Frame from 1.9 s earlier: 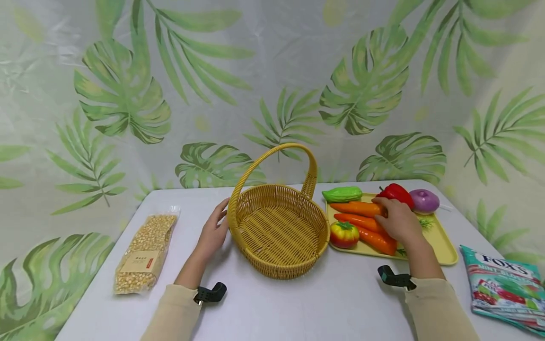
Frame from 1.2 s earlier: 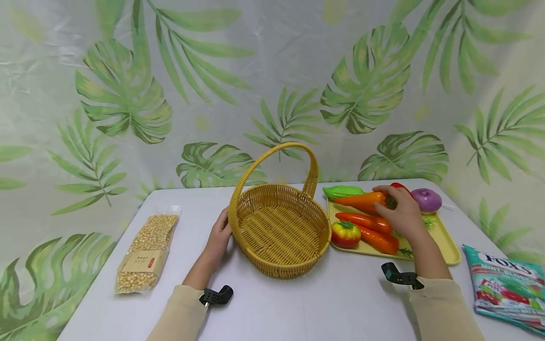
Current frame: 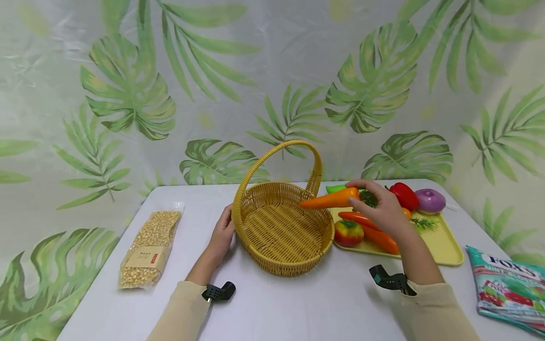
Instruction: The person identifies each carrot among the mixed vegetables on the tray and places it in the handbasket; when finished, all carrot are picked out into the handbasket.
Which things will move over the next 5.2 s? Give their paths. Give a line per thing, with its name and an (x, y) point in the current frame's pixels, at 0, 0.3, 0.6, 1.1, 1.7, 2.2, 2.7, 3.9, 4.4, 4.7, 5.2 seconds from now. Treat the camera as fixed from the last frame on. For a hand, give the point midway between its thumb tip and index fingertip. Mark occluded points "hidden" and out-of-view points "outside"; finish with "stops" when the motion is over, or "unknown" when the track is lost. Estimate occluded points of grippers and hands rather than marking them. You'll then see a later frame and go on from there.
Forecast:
light orange carrot with green top: (332, 200) (317, 206) (295, 215) (280, 226) (278, 233) (274, 236) stops
dark orange carrot with green top: (363, 220) (363, 220) (363, 220) (363, 220) (363, 220) (363, 220) (363, 220) (363, 220) (367, 220) (366, 220) (362, 208)
right hand: (348, 192) (332, 200) (308, 208) (290, 222) (288, 235) (291, 225) (305, 208) (360, 211) (365, 218) (367, 218) (365, 209)

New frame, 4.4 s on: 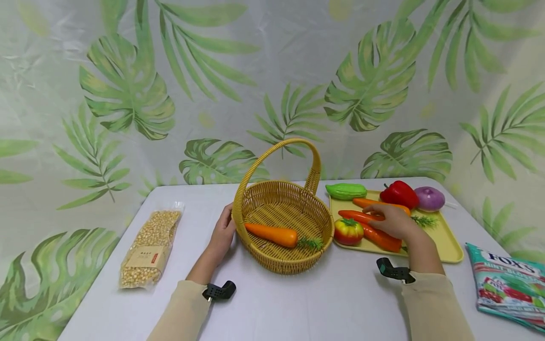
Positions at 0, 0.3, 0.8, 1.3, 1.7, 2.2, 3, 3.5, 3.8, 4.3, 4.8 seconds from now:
dark orange carrot with green top: (366, 219) (366, 218) (362, 206) (348, 203) (335, 206) (321, 207) (304, 214) (295, 221) (294, 222) (289, 226) (287, 225)
right hand: (365, 217) (366, 216) (365, 207) (351, 202) (339, 209) (328, 217) (311, 217) (303, 223) (302, 225) stops

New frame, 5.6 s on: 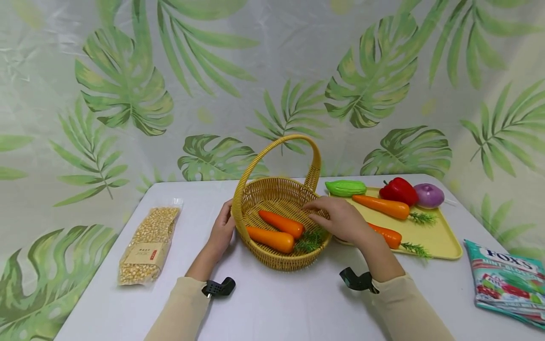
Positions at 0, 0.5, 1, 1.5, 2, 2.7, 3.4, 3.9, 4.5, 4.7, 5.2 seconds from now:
dark orange carrot with green top: (384, 235) (384, 235) (384, 235) (384, 235) (384, 235) (376, 231) (371, 229) (370, 227) (376, 225) (375, 217) (358, 205)
right hand: (309, 212) (321, 206) (333, 206) (340, 207) (341, 211) (345, 213) (355, 218) (359, 222) (370, 223) (369, 212) (354, 202)

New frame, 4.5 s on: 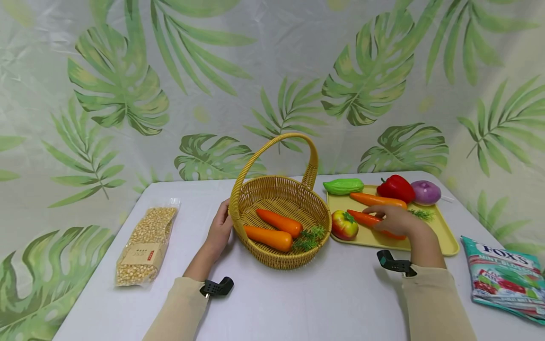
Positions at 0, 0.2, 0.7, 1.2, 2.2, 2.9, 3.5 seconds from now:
dark orange carrot with green top: (373, 224) (372, 215) (355, 204) (338, 201) (320, 211) (302, 215) (298, 215)
right hand: (368, 221) (366, 210) (352, 200) (339, 211) (331, 209) (321, 210) (324, 210)

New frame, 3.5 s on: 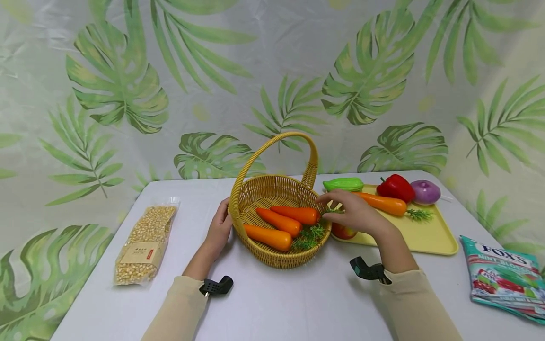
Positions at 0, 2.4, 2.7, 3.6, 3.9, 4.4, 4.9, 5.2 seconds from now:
light orange carrot with green top: (382, 204) (371, 209) (369, 208) (366, 206) (363, 200) (357, 194) (345, 195) (333, 200)
right hand: (324, 209) (376, 211) (373, 212) (372, 207) (369, 202) (366, 196) (355, 197) (345, 201)

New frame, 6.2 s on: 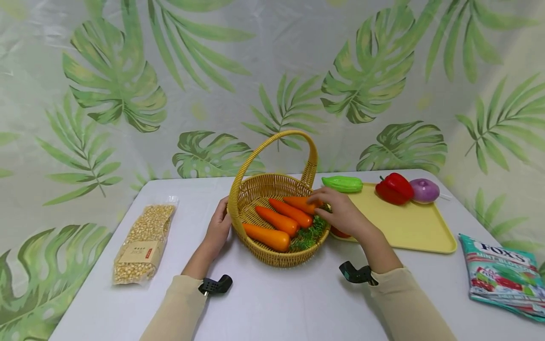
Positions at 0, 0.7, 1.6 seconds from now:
light orange carrot with green top: (304, 205) (296, 201) (285, 201)

